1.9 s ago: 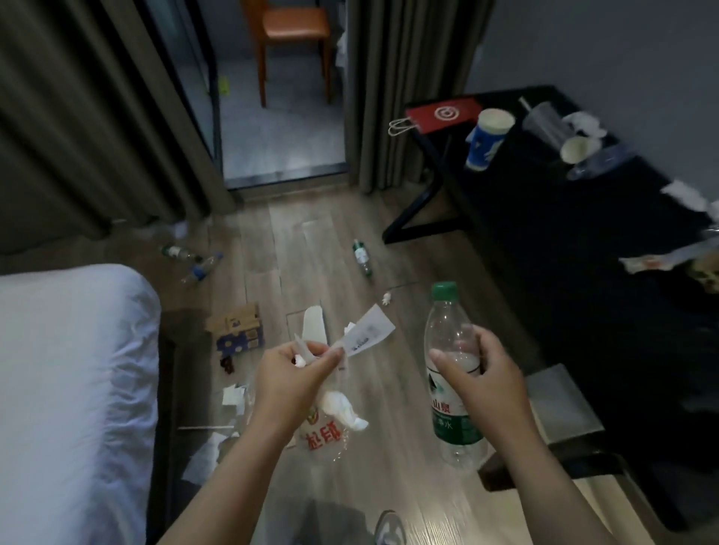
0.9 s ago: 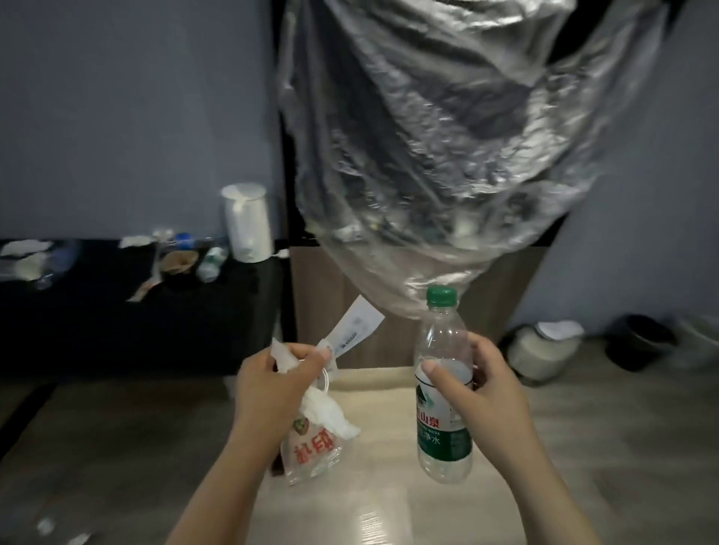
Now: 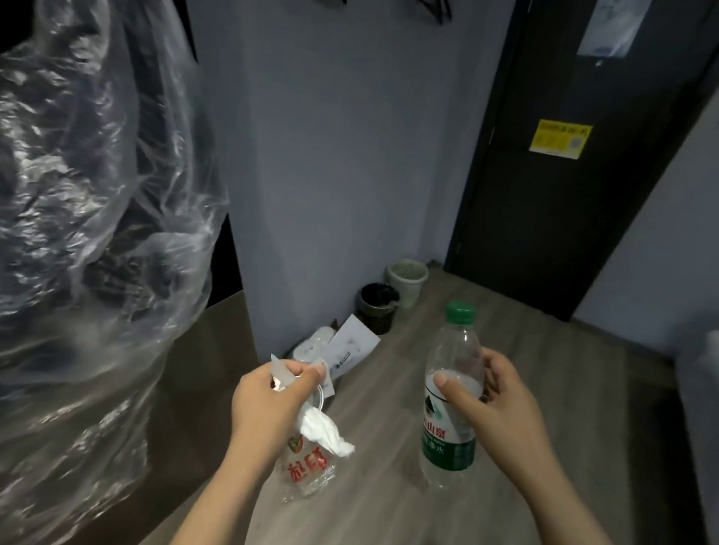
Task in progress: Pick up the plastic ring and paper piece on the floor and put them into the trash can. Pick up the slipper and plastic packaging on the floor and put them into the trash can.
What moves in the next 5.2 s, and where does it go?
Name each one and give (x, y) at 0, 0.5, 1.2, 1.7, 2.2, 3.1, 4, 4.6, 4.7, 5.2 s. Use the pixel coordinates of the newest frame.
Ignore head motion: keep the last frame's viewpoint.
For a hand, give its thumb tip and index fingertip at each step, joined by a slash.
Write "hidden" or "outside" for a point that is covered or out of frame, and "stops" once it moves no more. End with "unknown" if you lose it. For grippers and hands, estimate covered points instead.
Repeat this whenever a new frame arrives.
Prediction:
clear water bottle with green cap: (452, 399) (458, 325) (467, 262) (452, 242) (445, 247) (427, 287) (407, 288) (407, 288) (407, 288) hidden
bunch of paper, tissue, plastic ring and printed wrapper: (315, 410) (357, 321) (381, 265) (385, 249) (390, 264) (380, 305) stops
left hand: (322, 365)/(319, 379) (371, 266)/(371, 272) (396, 215)/(396, 217) (398, 202)/(399, 203) (400, 224)/(398, 225) (392, 270)/(389, 273) (396, 246)/(393, 249) (413, 198)/(408, 200) (412, 190)/(407, 190) (399, 174)/(389, 173)
right hand: (438, 379)/(459, 350) (443, 268)/(459, 257) (458, 203)/(464, 201) (447, 188)/(453, 184) (441, 200)/(446, 198) (418, 246)/(423, 243) (416, 242)/(417, 241) (426, 198)/(421, 196) (425, 189)/(418, 186) (404, 168)/(392, 165)

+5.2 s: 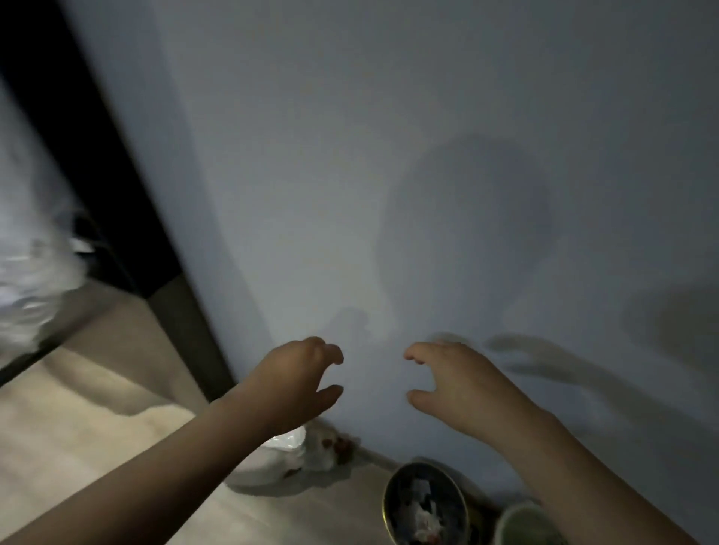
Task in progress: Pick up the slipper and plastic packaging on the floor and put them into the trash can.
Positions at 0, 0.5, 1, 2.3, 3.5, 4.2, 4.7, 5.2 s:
left hand: (347, 381)/(350, 351) outside outside outside outside outside outside outside
right hand: (400, 384)/(396, 343) outside outside outside outside outside outside outside

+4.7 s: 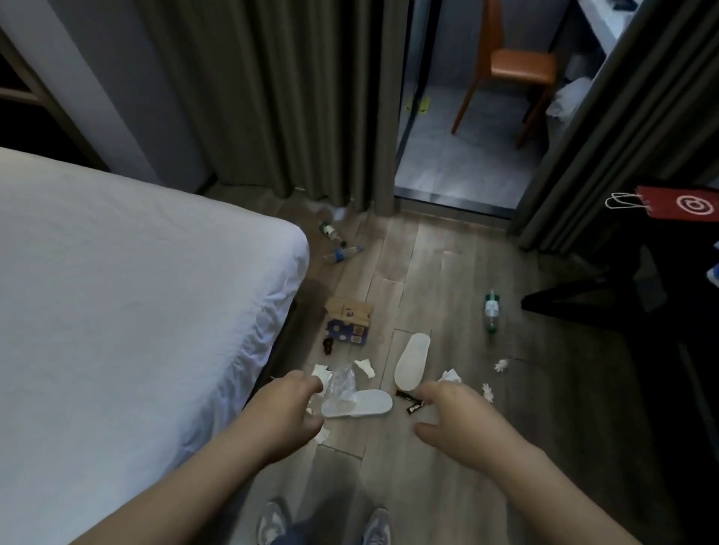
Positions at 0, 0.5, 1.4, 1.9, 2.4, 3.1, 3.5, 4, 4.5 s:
white slipper: (357, 403) (357, 403) (357, 403) (356, 406) (358, 406) (361, 418) (358, 422) stops
crumpled clear plastic packaging with paper scraps: (342, 385) (342, 385) (342, 385) (348, 383) (343, 380) (323, 385) (308, 400) (305, 419) (307, 412)
left hand: (326, 409)/(322, 394) (322, 388)/(323, 376) (344, 397)/(338, 381) (351, 401)/(345, 375) (345, 391)/(338, 382) (324, 396)/(321, 384) (311, 414)/(306, 386) (311, 434)/(302, 408) (310, 426)/(305, 407)
right hand: (414, 419)/(406, 388) (375, 393)/(376, 376) (364, 415)/(365, 400) (371, 416)/(373, 403) (363, 423)/(362, 391) (360, 437)/(364, 401) (351, 437)/(364, 407) stops

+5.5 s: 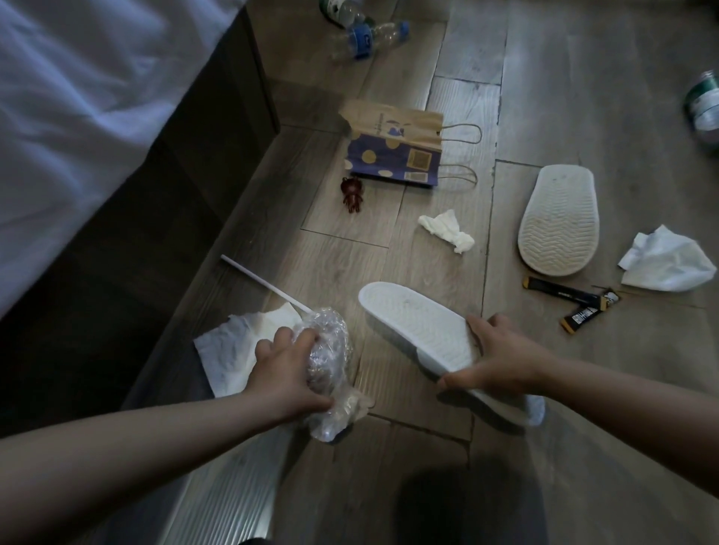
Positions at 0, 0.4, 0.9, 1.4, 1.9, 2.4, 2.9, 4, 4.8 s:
white slipper: (445, 346) (450, 343) (488, 254) (649, 115) hidden hidden hidden hidden hidden
crumpled clear plastic packaging with paper scraps: (327, 365) (326, 359) (335, 244) (392, 39) hidden hidden hidden hidden hidden
left hand: (336, 401)/(321, 335) (328, 382)/(313, 324) (339, 264)/(316, 206) (419, 77)/outside unknown
right hand: (441, 384)/(458, 316) (446, 380)/(464, 313) (481, 293)/(505, 238) (654, 130)/(622, 153) unknown

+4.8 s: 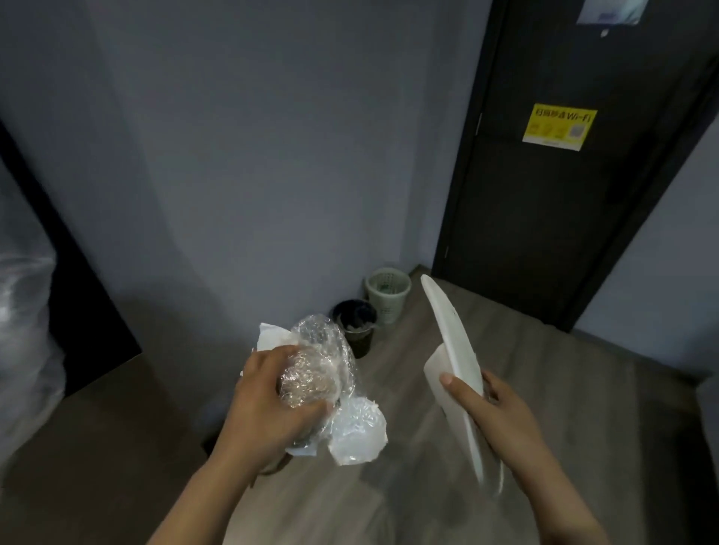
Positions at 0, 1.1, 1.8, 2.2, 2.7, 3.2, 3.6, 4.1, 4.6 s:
white slipper: (458, 380) (437, 287) (429, 272) (419, 277) (417, 293) (411, 299) (408, 294) (386, 290) (386, 290)
crumpled clear plastic packaging with paper scraps: (317, 380) (349, 292) (364, 285) (365, 297) (359, 315) stops
left hand: (324, 407)/(306, 346) (361, 253)/(351, 239) (375, 240)/(363, 234) (370, 250)/(360, 247) (364, 271)/(353, 267) (363, 277)/(355, 278) (362, 268)/(359, 271) (368, 249)/(365, 250) (373, 208)/(368, 209)
right hand: (447, 373)/(460, 360) (414, 232)/(425, 242) (410, 216)/(419, 227) (397, 221)/(407, 235) (395, 242)/(405, 253) (387, 252)/(399, 262) (386, 252)/(400, 259) (394, 243)/(398, 243) (394, 206)/(391, 205)

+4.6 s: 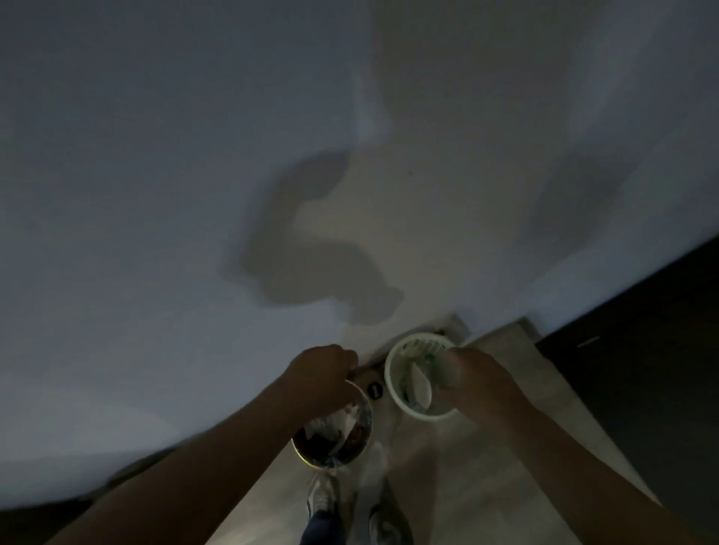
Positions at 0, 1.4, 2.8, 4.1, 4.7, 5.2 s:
white slipper: (419, 385) (419, 385) (419, 385) (407, 403) (321, 431) (321, 431)
left hand: (357, 377)/(356, 354) outside (383, 409)/(379, 403) (365, 438)/(358, 428) (295, 479)/(286, 466) outside/(203, 533)
right hand: (434, 384)/(440, 356) outside (437, 391)/(441, 396) (417, 403)/(425, 407) (348, 432)/(347, 430) (304, 464)/(287, 445)

